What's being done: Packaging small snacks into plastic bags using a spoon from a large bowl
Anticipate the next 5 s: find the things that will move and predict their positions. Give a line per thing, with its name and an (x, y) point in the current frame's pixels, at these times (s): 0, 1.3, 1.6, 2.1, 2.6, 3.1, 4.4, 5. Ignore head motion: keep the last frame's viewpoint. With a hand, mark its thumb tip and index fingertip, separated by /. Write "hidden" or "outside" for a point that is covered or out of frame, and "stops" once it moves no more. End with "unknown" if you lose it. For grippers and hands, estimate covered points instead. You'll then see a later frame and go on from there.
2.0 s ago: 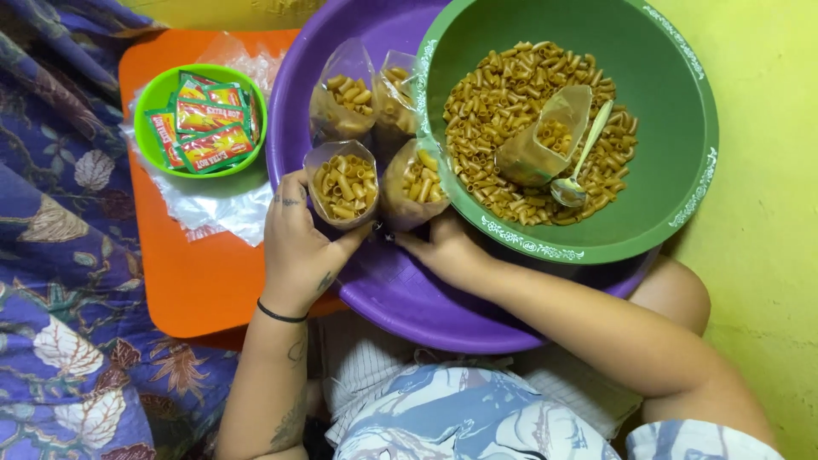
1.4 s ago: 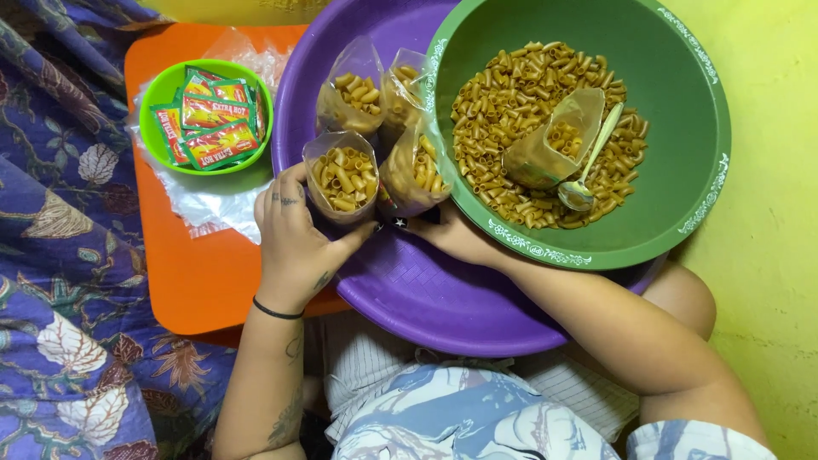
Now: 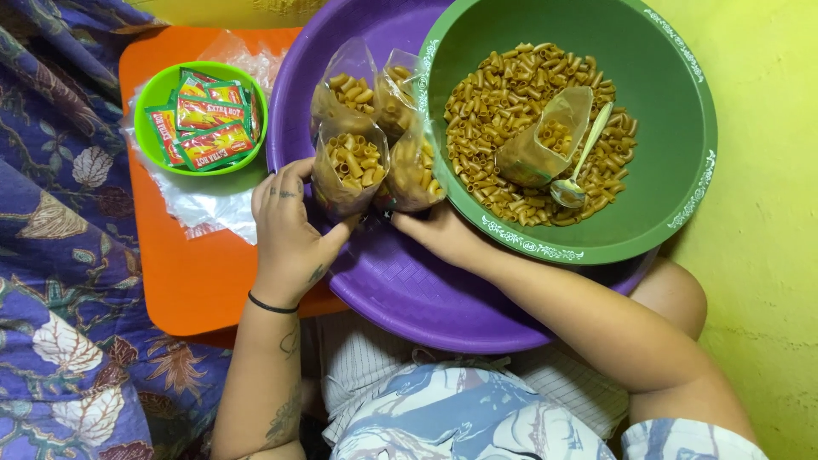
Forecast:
metal spoon: (583, 158) (583, 158) (583, 158) (583, 158) (583, 158) (583, 158) (591, 165) (665, 132)
clear plastic bag of macaroni snacks: (544, 141) (544, 141) (544, 141) (544, 141) (544, 141) (544, 141) (567, 145) (571, 143)
clear plastic bag of macaroni snacks: (349, 170) (356, 169) (356, 169) (355, 140) (360, 145) (344, 189) stops
left hand: (354, 223)/(319, 167) (369, 231)/(312, 159) (384, 209)/(367, 166) (385, 157)/(368, 166) (380, 161)/(366, 150) (371, 162)/(360, 153) (551, 156)/(547, 119) (549, 150)/(560, 122)
right hand: (386, 220)/(394, 183) (398, 239)/(418, 181) (467, 234)/(449, 203) (428, 138)/(430, 146) (429, 115)/(440, 129) (447, 143)/(453, 142) (594, 158)/(606, 163) (674, 132)/(690, 114)

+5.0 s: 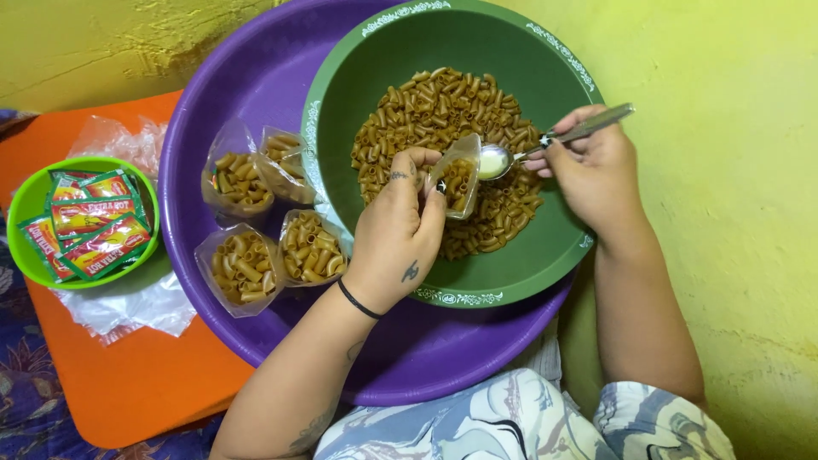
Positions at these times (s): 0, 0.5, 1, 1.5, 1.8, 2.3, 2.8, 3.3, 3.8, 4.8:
metal spoon: (550, 143) (546, 149) (479, 213) (470, 187) (451, 199) (396, 250) stops
clear plastic bag of macaroni snacks: (455, 179) (452, 188) (460, 186) (410, 202) stops
clear plastic bag of macaroni snacks: (236, 174) (236, 174) (236, 174) (236, 174) (236, 174) (224, 185) (209, 175) (193, 164) (176, 153) hidden
clear plastic bag of macaroni snacks: (285, 165) (285, 165) (285, 165) (285, 165) (285, 165) (285, 165) (263, 177) (261, 183) (253, 181) (223, 182)
left hand: (431, 193)/(437, 163) (423, 191)/(424, 160) (424, 196)/(423, 158) (358, 241)/(345, 188) (196, 228)/(187, 196) (240, 204)/(235, 151) (225, 184)/(223, 176) (234, 198)/(229, 176) (200, 196)/(208, 186) (156, 221)/(160, 216)
right hand: (558, 141)/(567, 123) (560, 156)/(576, 140) (495, 228)/(473, 208) (511, 193)/(498, 175) (469, 201)/(464, 194) (306, 126)/(294, 112) (258, 142)/(258, 133) (262, 147)/(261, 142) (260, 143)/(258, 141) (246, 153)/(236, 115)

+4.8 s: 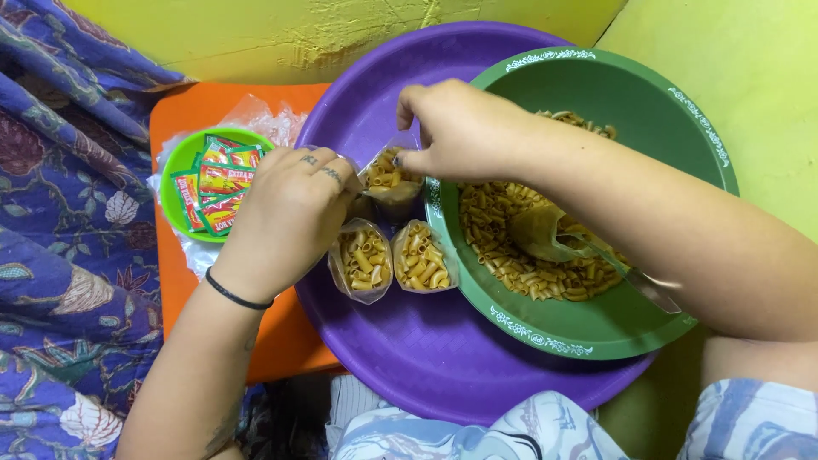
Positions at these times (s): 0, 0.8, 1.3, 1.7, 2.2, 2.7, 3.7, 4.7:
metal spoon: (616, 264) (616, 264) (616, 264) (616, 264) (616, 264) (616, 264) (619, 265) (736, 233)
clear plastic bag of macaroni snacks: (555, 235) (555, 235) (555, 235) (555, 235) (555, 235) (555, 235) (555, 235) (593, 221)
clear plastic bag of macaroni snacks: hidden (321, 160) (335, 161) (350, 167) (357, 174) (350, 183) (373, 179) (373, 179)
clear plastic bag of macaroni snacks: (390, 178) (400, 186) (409, 182) stops
left hand: (343, 196)/(352, 192) (370, 203)/(366, 201) (375, 200)/(373, 199) (381, 204)/(375, 206) (370, 227)/(370, 191) (358, 226)/(351, 209) (553, 308)/(568, 269) (566, 255)/(572, 203)
right hand: (415, 158)/(413, 126) (406, 170)/(399, 153) (354, 157)/(359, 151) (365, 153)/(376, 154) (371, 154)/(381, 156) (364, 165)/(367, 148) (628, 305)/(619, 259) (763, 259)/(752, 244)

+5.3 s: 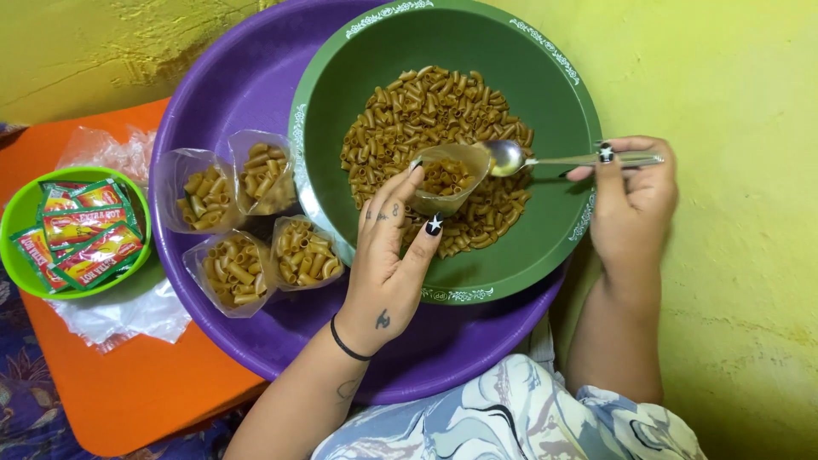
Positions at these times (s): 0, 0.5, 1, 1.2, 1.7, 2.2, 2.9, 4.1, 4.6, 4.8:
metal spoon: (562, 160) (552, 159) (504, 191) (503, 196) (490, 202) (484, 192) (486, 201) (510, 204) (504, 207) (490, 207)
left hand: (434, 228)/(423, 172) (428, 231)/(420, 175) (430, 230)/(421, 175) (437, 232)/(426, 173) (437, 230)/(422, 168) (438, 230)/(421, 167) (443, 234)/(428, 168) (444, 227)/(437, 203) (446, 241)/(423, 180) (443, 238)/(421, 176)
right hand: (605, 155)/(613, 143) (621, 199)/(615, 191) (527, 217)/(530, 206) (528, 219)/(526, 210) (509, 218)/(505, 221) (503, 212)/(498, 211) (505, 204)/(499, 211) (539, 226)/(537, 217) (526, 233)/(530, 223) (503, 227)/(506, 215)

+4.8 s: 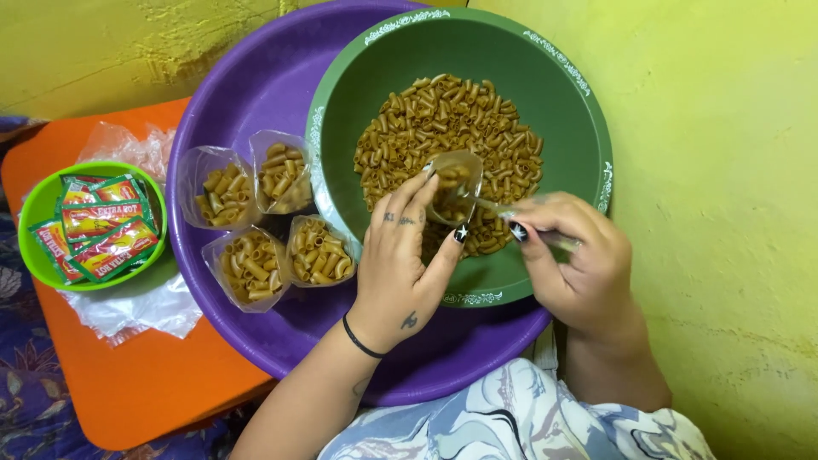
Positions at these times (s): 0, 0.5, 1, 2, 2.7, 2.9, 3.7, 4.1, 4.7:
metal spoon: (501, 211) (497, 200) (503, 211) (583, 182) (528, 204) (505, 210) (518, 209) (515, 211) (531, 193)
left hand: (454, 240)/(435, 178) (454, 236)/(437, 180) (457, 238)/(435, 180) (462, 240)/(441, 187) (453, 237)/(432, 179) (447, 233)/(433, 177) (447, 233)/(433, 175) (445, 232)/(445, 213) (442, 231)/(444, 212)
right hand: (514, 231)/(518, 219) (516, 214)/(518, 206) (521, 226)/(517, 213) (636, 175)/(641, 170) (563, 232)/(558, 220) (517, 238)/(521, 226) (536, 233)/(537, 224) (529, 236)/(531, 223) (549, 211)/(551, 206)

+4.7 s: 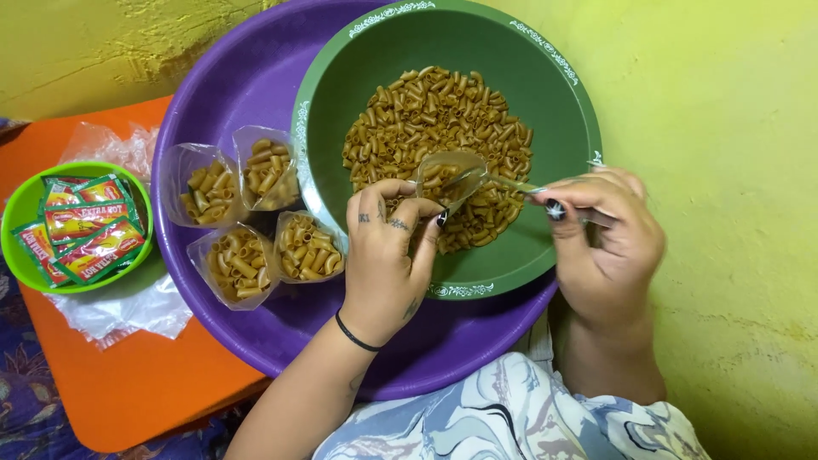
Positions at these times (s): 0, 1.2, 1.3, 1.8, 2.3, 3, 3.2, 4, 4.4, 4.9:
metal spoon: (521, 187) (523, 164) (529, 165) (551, 149) (524, 200) (501, 192) (512, 184) (511, 178) (501, 176) (499, 194)
left hand: (433, 227)/(434, 208) (441, 222)/(435, 197) (440, 222)/(436, 191) (427, 230)/(427, 182) (412, 168)/(427, 155) (416, 153)/(448, 151) (420, 154)/(443, 147) (407, 182)/(419, 171) (429, 153)/(435, 142) (414, 163)/(422, 166)
right hand: (539, 204)/(541, 198) (567, 154)/(557, 156) (584, 154)/(572, 148) (628, 157)/(635, 144) (541, 236)/(548, 224) (518, 203)/(504, 198) (541, 200)/(530, 190) (534, 194)/(524, 186) (523, 200)/(514, 193) (523, 211)/(515, 205)

